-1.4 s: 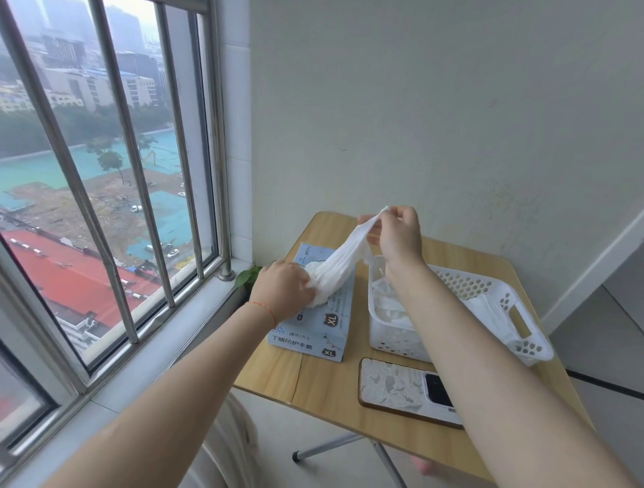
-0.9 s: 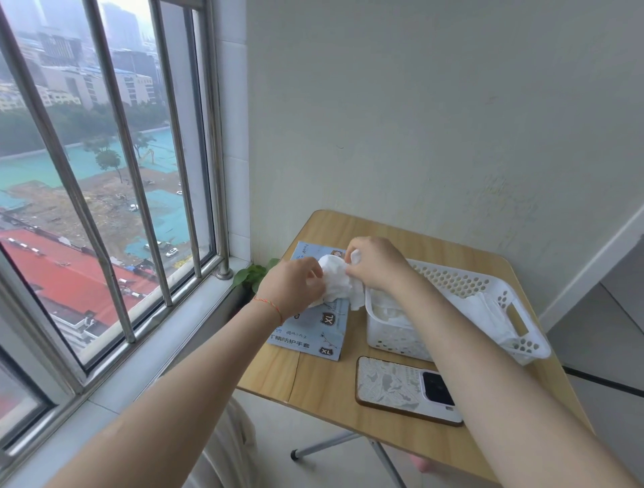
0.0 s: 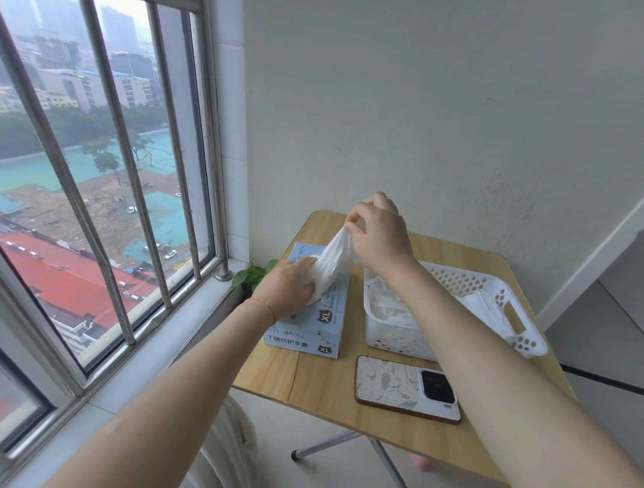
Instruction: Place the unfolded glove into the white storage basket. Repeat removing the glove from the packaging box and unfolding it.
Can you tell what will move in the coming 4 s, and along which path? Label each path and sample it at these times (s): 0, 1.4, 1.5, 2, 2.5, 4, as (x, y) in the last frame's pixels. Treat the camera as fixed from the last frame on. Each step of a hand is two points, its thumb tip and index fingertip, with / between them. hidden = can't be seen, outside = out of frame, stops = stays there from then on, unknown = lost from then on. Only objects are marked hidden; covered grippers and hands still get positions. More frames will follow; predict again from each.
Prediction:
white disposable glove: (331, 260) (370, 222) (369, 234) (372, 257) (351, 310) (432, 312)
left hand: (309, 278)/(315, 263) (330, 271)/(323, 249) (336, 249)/(331, 228) (355, 242)/(362, 240) (385, 261)/(370, 265) (425, 296)/(428, 286)
right hand: (353, 221)/(352, 226) (393, 197)/(384, 202) (391, 205)/(380, 209) (387, 238)/(387, 250) (379, 276)/(374, 274) (513, 307)/(499, 285)

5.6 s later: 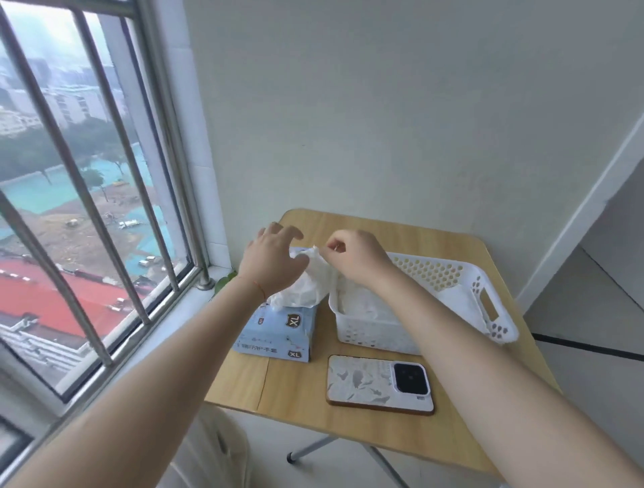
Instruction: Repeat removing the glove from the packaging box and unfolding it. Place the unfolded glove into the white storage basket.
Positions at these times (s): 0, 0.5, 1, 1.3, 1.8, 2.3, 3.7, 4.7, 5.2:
white disposable glove: (310, 280) (303, 254) (322, 242) (337, 238) (350, 404) (365, 414) (372, 299) (413, 293) (428, 303)
left hand: (304, 254)/(302, 239) (293, 268)/(289, 272) (277, 247)/(280, 253) (322, 214)/(323, 238) (368, 247)/(358, 257) (359, 397)/(336, 375) (352, 282)/(352, 284) (383, 244)/(386, 236) (412, 321)/(408, 278)
right hand: (322, 249)/(328, 254) (312, 225)/(311, 234) (355, 198)/(347, 195) (361, 196)/(351, 194) (367, 241)/(357, 238) (359, 282)/(354, 286) (366, 204)/(383, 226) (466, 257)/(464, 267) (478, 289)/(466, 266)

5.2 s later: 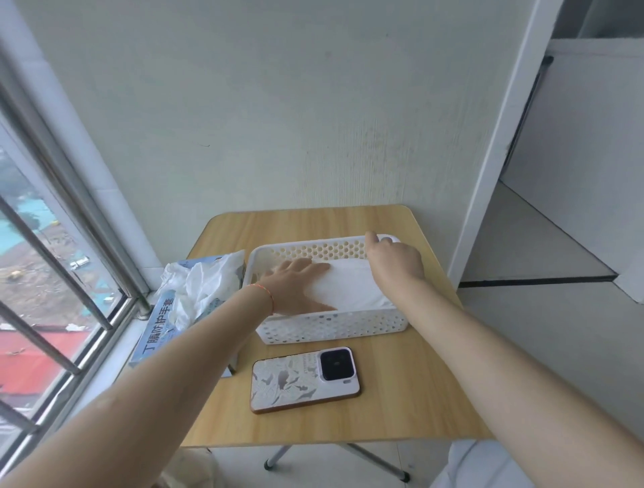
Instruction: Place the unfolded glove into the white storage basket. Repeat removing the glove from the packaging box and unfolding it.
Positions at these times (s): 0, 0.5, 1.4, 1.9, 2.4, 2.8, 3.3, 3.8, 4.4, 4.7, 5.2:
white disposable glove: hidden (207, 286) (193, 285) (170, 250) (187, 278) (215, 287) (202, 296) (187, 321) (185, 315) (237, 296) (327, 287)
left hand: (334, 306)/(328, 263) (334, 303)/(316, 262) (210, 309)/(189, 268) (184, 241)/(190, 248) (199, 242)/(206, 246) (205, 267)/(204, 267) (219, 255)/(232, 211) (211, 234)/(216, 242) (200, 294)/(215, 291) (239, 266)/(227, 279) (306, 243)/(310, 232)
right hand: (393, 259)/(380, 238) (392, 258)/(379, 257) (208, 246)/(205, 249) (199, 194)/(203, 197) (221, 254)/(212, 252) (248, 222)/(261, 225) (210, 213)/(227, 230) (220, 238)/(232, 222) (236, 233)/(247, 237) (308, 234)/(314, 249) (381, 247)/(378, 247)

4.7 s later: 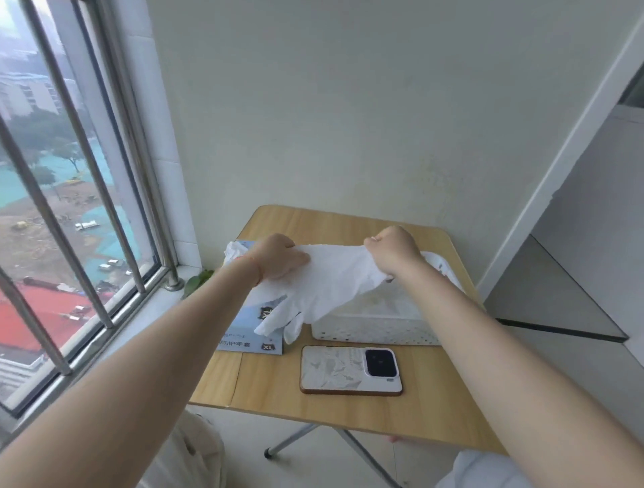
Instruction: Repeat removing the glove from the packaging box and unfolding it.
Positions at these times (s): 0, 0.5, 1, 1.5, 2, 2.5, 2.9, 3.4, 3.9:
white disposable glove: (322, 280) (394, 288) (404, 291) (343, 286) (343, 286) hidden hidden hidden hidden
white disposable glove: hidden (243, 265) (243, 265) (243, 265) (240, 265) (263, 229) (290, 255) (297, 290) (300, 265)
left hand: (304, 255)/(293, 265) (368, 246)/(371, 237) (382, 310)/(366, 271) (319, 246)/(317, 231) (259, 290)/(214, 246) (253, 217)/(258, 223) (293, 205)/(294, 215) (306, 265)/(303, 277) (277, 247)/(274, 253)
right hand: (373, 239)/(380, 253) (433, 263)/(430, 263) (441, 278)/(427, 259) (371, 250)/(364, 248) (239, 261)/(241, 256) (287, 196)/(286, 197) (319, 187)/(289, 226) (315, 243)/(321, 239) (339, 221)/(347, 229)

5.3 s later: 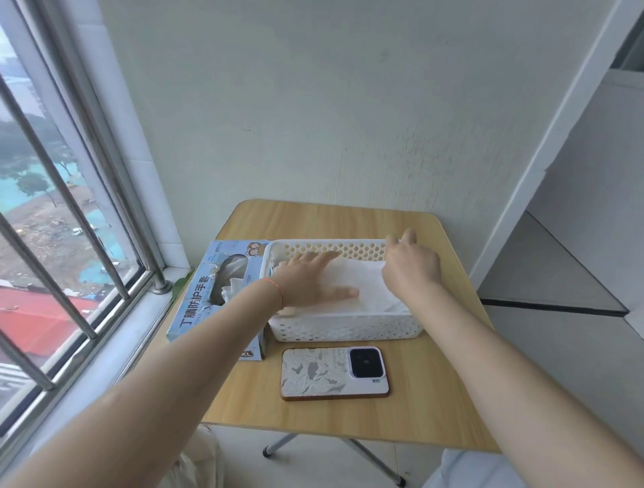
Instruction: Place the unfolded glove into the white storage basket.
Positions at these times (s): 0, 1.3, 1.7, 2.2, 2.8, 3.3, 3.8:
white disposable glove: (357, 284) (280, 294) (280, 294) hidden hidden hidden hidden
white disposable glove: (233, 289) (222, 268) (243, 237) (243, 226) (267, 250) (259, 262) (304, 271)
left hand: (353, 290)/(338, 254) (235, 275)/(211, 234) (218, 285)/(220, 282) (253, 232)/(237, 226) (238, 193)/(246, 228) (227, 232)/(249, 262) (274, 221)/(276, 243)
right hand: (400, 260)/(398, 246) (225, 241)/(229, 243) (245, 174)/(250, 175) (233, 169)/(237, 171) (275, 172)/(272, 173) (279, 192)/(277, 193) (358, 238)/(356, 243)

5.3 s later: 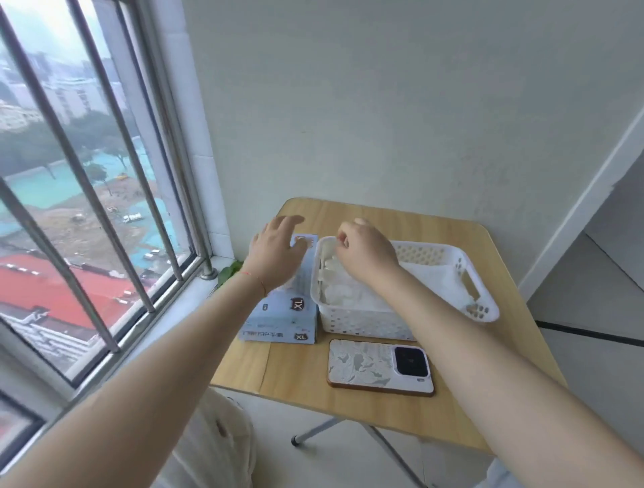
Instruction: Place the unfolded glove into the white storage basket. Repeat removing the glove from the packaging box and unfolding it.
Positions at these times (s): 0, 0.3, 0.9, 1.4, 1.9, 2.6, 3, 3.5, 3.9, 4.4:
white disposable glove: hidden (274, 276) (283, 231) (301, 209) (318, 257) (303, 273) (318, 292) (330, 281) (312, 269) (372, 275)
left hand: (303, 238)/(304, 219) (287, 292)/(268, 241) (296, 280)/(275, 250) (279, 212)/(289, 218) (311, 216)/(321, 229) (304, 238)/(301, 240) (326, 246)/(325, 260) (321, 274)/(317, 271) (283, 243)/(282, 251) (360, 239)/(347, 240)
right hand: (343, 236)/(346, 245) (286, 265)/(283, 267) (307, 198)/(302, 205) (340, 187)/(334, 193) (329, 214)/(321, 244) (335, 239)/(339, 225) (346, 215)/(349, 212) (356, 203)/(361, 208) (360, 199)/(367, 209) (430, 239)/(436, 240)

